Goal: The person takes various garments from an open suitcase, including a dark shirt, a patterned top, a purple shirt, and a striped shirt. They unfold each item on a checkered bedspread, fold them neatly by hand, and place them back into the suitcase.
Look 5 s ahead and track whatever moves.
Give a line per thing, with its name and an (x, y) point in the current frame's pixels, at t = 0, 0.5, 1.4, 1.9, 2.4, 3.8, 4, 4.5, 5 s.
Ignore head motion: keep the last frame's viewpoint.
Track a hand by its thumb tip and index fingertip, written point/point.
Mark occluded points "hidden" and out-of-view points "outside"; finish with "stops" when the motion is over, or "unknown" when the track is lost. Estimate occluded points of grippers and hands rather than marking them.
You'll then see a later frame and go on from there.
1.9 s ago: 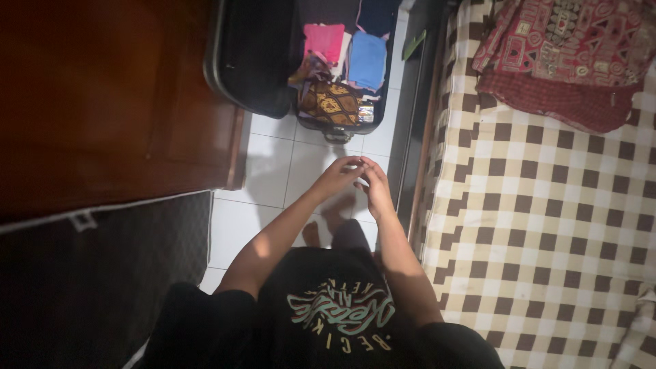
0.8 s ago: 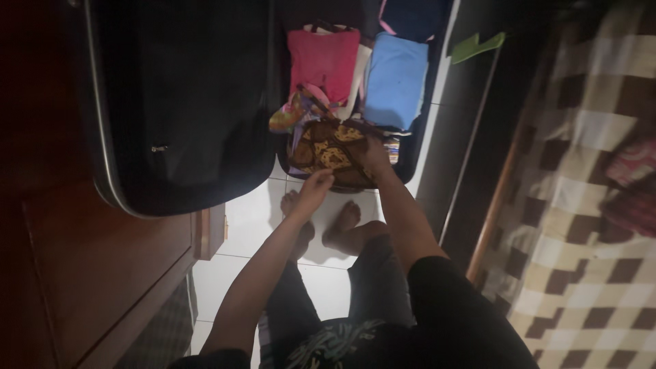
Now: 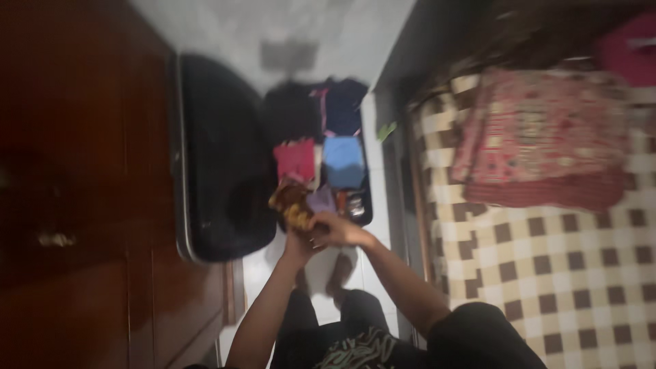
brown and gold batik garment: (294, 206) (372, 220) outside outside outside outside outside outside outside
left hand: (292, 217)/(313, 217) (356, 220)/(367, 217) (613, 337)/(596, 326) outside outside outside outside unknown
right hand: (319, 242)/(314, 225) (357, 273)/(367, 251) outside outside outside outside outside outside outside

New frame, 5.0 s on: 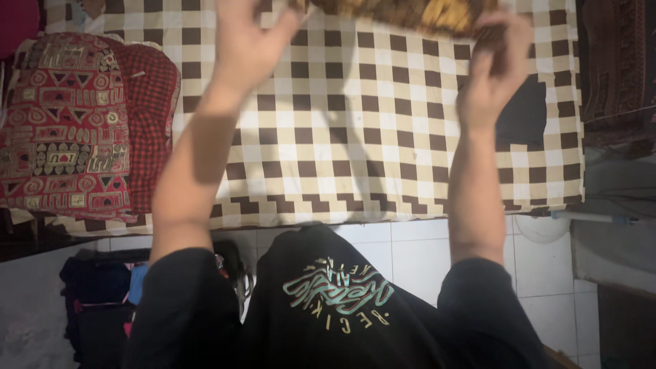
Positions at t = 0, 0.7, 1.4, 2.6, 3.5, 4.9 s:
brown and gold batik garment: (395, 12) (325, 167) (328, 136) (328, 93) (326, 69) (453, 142)
left hand: (295, 37)/(296, 13) (296, 238)/(293, 234) (296, 160)/(282, 157) (301, 116)/(296, 121) (293, 65)/(289, 66) (438, 128)/(442, 132)
right hand: (483, 42)/(481, 26) (362, 239)/(362, 238) (360, 164)/(367, 163) (353, 124)/(356, 129) (364, 86)/(366, 89) (474, 144)/(464, 141)

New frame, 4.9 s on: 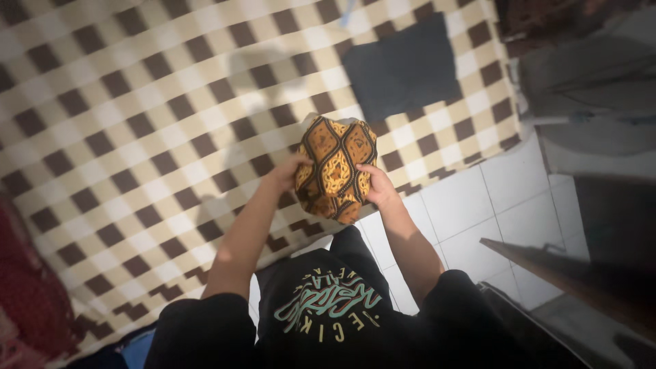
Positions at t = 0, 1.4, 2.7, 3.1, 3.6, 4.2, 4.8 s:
brown and gold batik garment: (336, 167) (408, 60) (398, 89) stops
left hand: (311, 161)/(320, 160) (406, 77)/(391, 43) (260, 366)/(230, 335) outside outside outside outside
right hand: (358, 165)/(349, 158) (415, 57)/(429, 28) (267, 326)/(240, 306) outside outside outside outside

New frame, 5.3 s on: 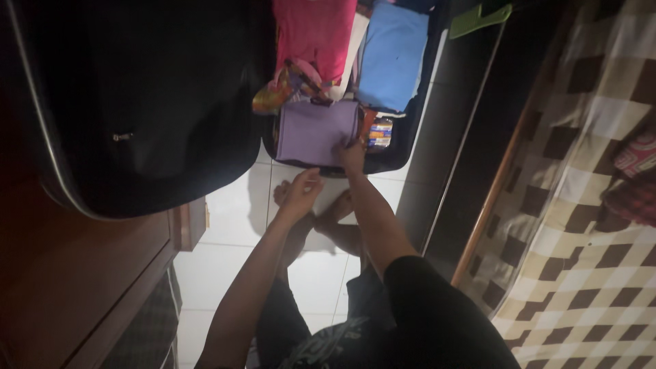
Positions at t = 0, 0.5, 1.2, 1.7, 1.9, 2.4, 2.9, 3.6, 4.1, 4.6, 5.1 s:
purple satin cloth: (317, 133) (325, 170) hidden hidden hidden outside outside outside outside outside outside
left hand: (323, 184)/(316, 171) (362, 201)/(356, 170) unknown
right hand: (337, 145)/(351, 139) (350, 180)/(346, 170) outside unknown

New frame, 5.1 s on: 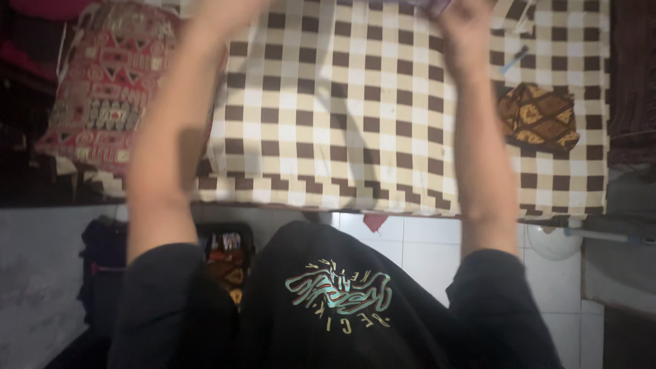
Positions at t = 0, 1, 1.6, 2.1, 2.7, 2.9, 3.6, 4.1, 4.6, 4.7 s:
purple satin cloth: (420, 4) (326, 146) (325, 115) (325, 124) (324, 136) (323, 107) (324, 105) (323, 133) stops
left hand: (287, 25)/(284, 7) (302, 194)/(300, 190) (299, 133)/(289, 130) (300, 166)/(296, 167) (296, 178)/(295, 172) (290, 124)/(297, 128) (303, 139)/(295, 138) (301, 182)/(295, 180) (298, 135)/(297, 131) (295, 115)/(289, 111)
right hand: (420, 39)/(418, 36) (364, 196)/(363, 192) (353, 131)/(361, 131) (352, 160)/(358, 158) (358, 179)/(354, 179) (363, 128)/(356, 132) (344, 135)/(349, 142) (349, 170)/(358, 166) (360, 131)/(361, 130) (360, 119)/(367, 115)

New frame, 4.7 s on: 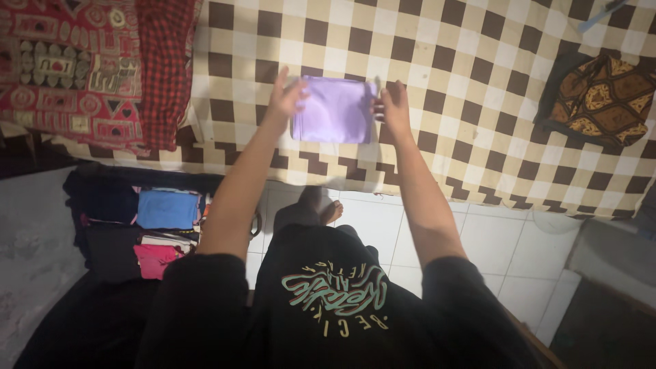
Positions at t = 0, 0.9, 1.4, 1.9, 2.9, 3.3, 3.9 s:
purple satin cloth: (333, 110) (348, 108) (423, 161) (530, 199) (596, 187) (577, 164) (597, 165)
left hand: (298, 88)/(290, 78) (342, 107)/(349, 109) (381, 179)/(384, 164) (478, 185)/(488, 179) (567, 170)/(560, 157) (556, 149)/(544, 144) (578, 175)/(584, 145)
right hand: (383, 97)/(392, 89) (380, 146)/(360, 138) (478, 174)/(464, 151) (622, 244)/(590, 203) (639, 198)/(644, 190) (612, 167)/(624, 160) (620, 168)/(639, 156)

